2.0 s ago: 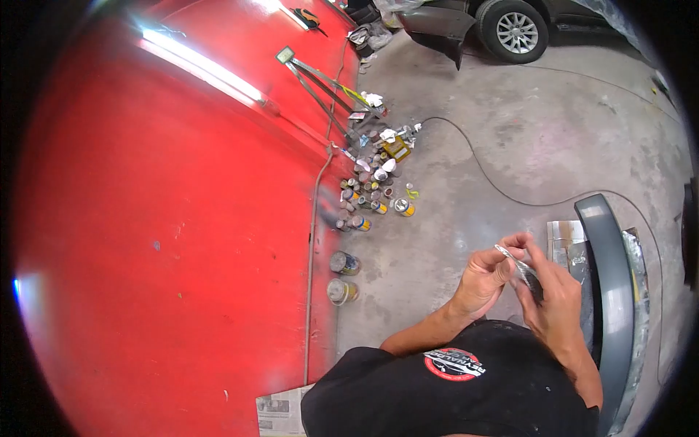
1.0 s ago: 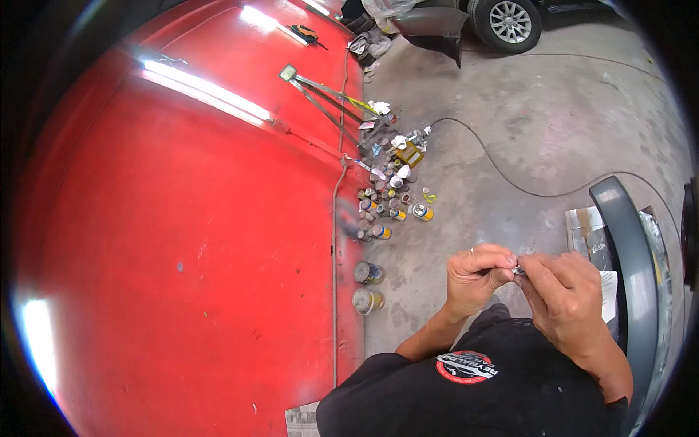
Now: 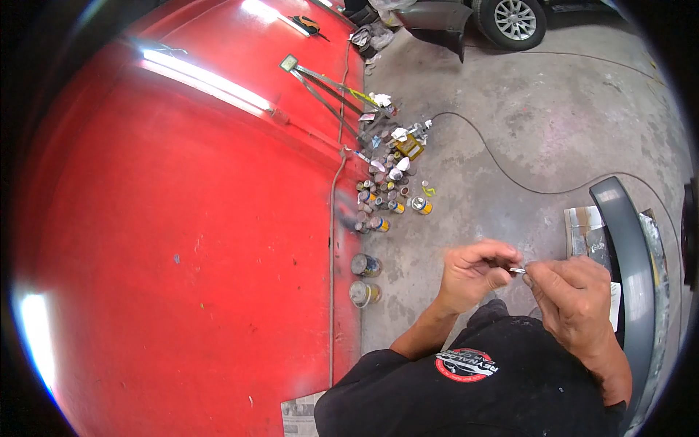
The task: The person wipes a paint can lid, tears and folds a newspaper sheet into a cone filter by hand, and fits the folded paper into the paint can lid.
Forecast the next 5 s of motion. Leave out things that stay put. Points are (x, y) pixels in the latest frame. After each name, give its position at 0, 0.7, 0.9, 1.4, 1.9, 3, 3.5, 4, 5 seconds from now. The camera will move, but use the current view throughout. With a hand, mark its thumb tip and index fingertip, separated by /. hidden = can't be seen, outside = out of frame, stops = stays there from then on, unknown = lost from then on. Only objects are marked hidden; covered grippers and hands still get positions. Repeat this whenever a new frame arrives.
folded newspaper cone: (519, 271) (518, 271) (519, 271) (526, 269) (532, 264) (532, 257) (537, 260) (538, 257) (523, 257)
left hand: (505, 276)/(510, 257) (509, 276)/(510, 265) (512, 278)/(511, 268) (470, 246)/(464, 237) (520, 272)/(516, 238) (524, 264)/(517, 216) (486, 223)/(481, 182) (528, 255)/(531, 248) (496, 221)/(496, 202)
right hand: (538, 284)/(536, 269) (531, 281)/(530, 271) (532, 280)/(530, 265) (540, 280)/(538, 270) (540, 275)/(543, 266) (544, 270)/(547, 261) (547, 273)/(548, 266) (542, 269)/(548, 260) (545, 286)/(544, 285)

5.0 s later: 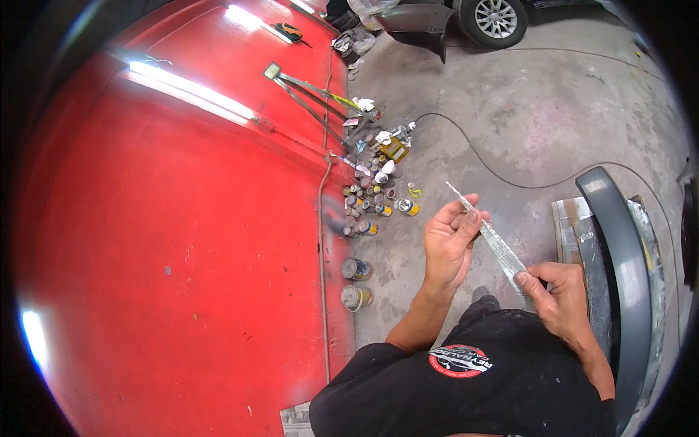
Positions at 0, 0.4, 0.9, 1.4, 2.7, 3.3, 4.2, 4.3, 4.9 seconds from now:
folded newspaper cone: (500, 249) (507, 246) (515, 246) (534, 278) (551, 231) (545, 230) (442, 179) (432, 166) (396, 126)
left hand: (470, 216)/(469, 197) (490, 220)/(504, 217) (501, 221)/(515, 215) (549, 248)/(556, 249) (515, 184)/(524, 184) (540, 232)/(543, 222) (441, 183)/(447, 174) (430, 169)/(436, 162) (394, 175)/(394, 178)
right hand: (524, 277)/(524, 276) (524, 273)/(525, 279) (524, 273)/(521, 282) (549, 234)/(544, 242) (567, 258)/(570, 258) (556, 248)/(554, 240) (449, 185)/(451, 183) (440, 170)/(442, 168) (399, 128)/(399, 129)

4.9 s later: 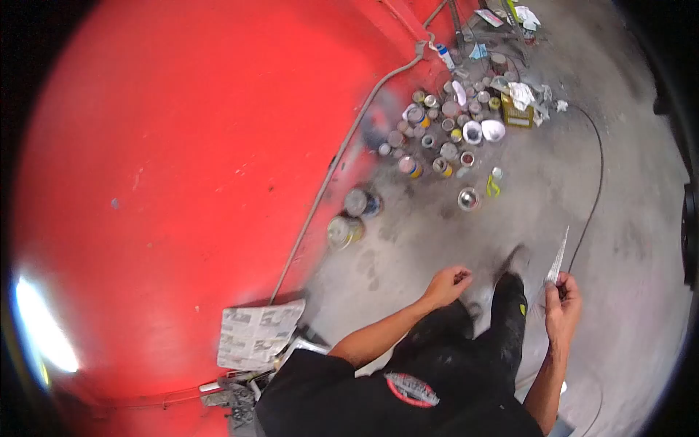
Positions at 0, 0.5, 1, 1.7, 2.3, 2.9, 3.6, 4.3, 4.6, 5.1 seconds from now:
folded newspaper cone: (556, 265) (552, 181) (561, 183) (544, 185) (554, 195) (542, 198) (526, 199) (527, 203) stops
small round metal paint can lid: (497, 173) (497, 173) (513, 165) (538, 182) (553, 186) (538, 189) (518, 191) (520, 192) stops
open blue, yellow and white paint can: (470, 199) (470, 199) (470, 199) (470, 199) (470, 199) (482, 181) (501, 165) (508, 170) stops
left hand: (471, 280)/(469, 272) (503, 180)/(494, 168) (512, 171)/(509, 156) (532, 188)/(535, 160) (454, 210)/(444, 196) (484, 193)/(472, 170) (499, 175)/(501, 164) (506, 177)/(514, 177) (508, 178)/(516, 180) (508, 179)/(517, 186)
right hand: (553, 285)/(552, 279) (551, 186)/(550, 182) (560, 186)/(560, 181) (546, 182)/(543, 182) (559, 190)/(557, 189) (544, 192)/(541, 192) (527, 192)/(525, 194) stops

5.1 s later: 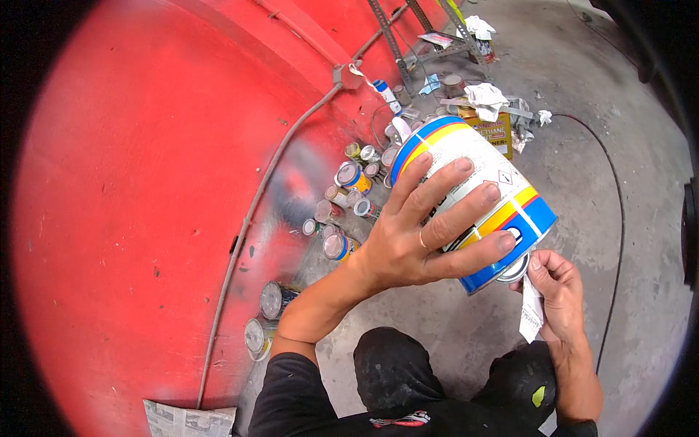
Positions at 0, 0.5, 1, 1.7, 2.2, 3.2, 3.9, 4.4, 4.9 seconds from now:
folded newspaper cone: (531, 293) (531, 294) (531, 295) (529, 292) (527, 276) (547, 247) (665, 196) hidden hidden
small round metal paint can lid: (513, 270) (515, 274) (516, 274) (511, 271) (500, 259) (535, 232) (645, 174) hidden hidden
open blue, yellow and white paint can: (473, 203) (476, 203) (476, 201) (472, 201) (450, 202) (413, 234) (509, 116) hidden hidden
left hand: (469, 234)/(500, 242) (476, 234)/(509, 246) (476, 232)/(511, 243) (472, 234)/(473, 192) (462, 257)/(413, 162) (439, 257)/(410, 241) (378, 309)/(373, 308) (637, 236)/(628, 238) unknown
right hand: (530, 257)/(523, 262) (529, 257)/(523, 262) (529, 258)/(523, 261) (527, 257)/(519, 261) (523, 258)/(518, 261) (549, 234)/(546, 237) (669, 191)/(663, 192) unknown

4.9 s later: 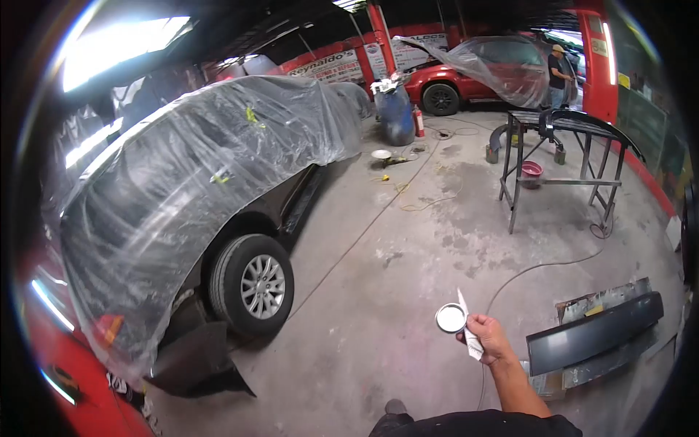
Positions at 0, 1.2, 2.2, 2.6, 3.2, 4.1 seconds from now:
folded newspaper cone: hidden (452, 113) (458, 91) (467, 89) (475, 89) (471, 123)
small round metal paint can lid: hidden (440, 101) (453, 82) (462, 80) (474, 81) (475, 113)

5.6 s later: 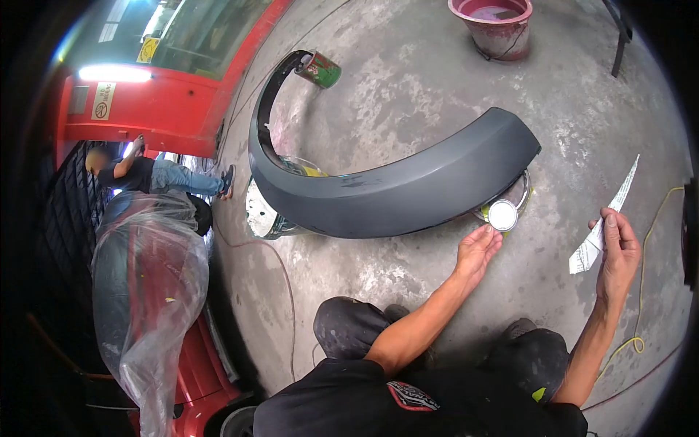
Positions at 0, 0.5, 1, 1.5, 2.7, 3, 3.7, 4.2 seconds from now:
folded newspaper cone: (604, 222) (615, 239) (606, 247) (531, 211) (419, 271) (425, 272) (441, 272) (436, 266)
small round metal paint can lid: (502, 215) (524, 252) (520, 250) (520, 250) hidden hidden hidden hidden
left hand: (490, 227)/(494, 225) (512, 255)/(514, 256) (498, 257)/(496, 265) (528, 223)/(538, 205) (370, 215)/(389, 214) (399, 248)/(416, 232) (413, 275)/(418, 265) (418, 273)/(423, 265)
right hand: (611, 217)/(602, 210) (623, 234)/(616, 225) (606, 252)/(606, 239) (549, 249)/(556, 232) (418, 268)/(422, 273) (419, 261)/(422, 268) (452, 275)/(450, 262) (449, 278)/(451, 271)

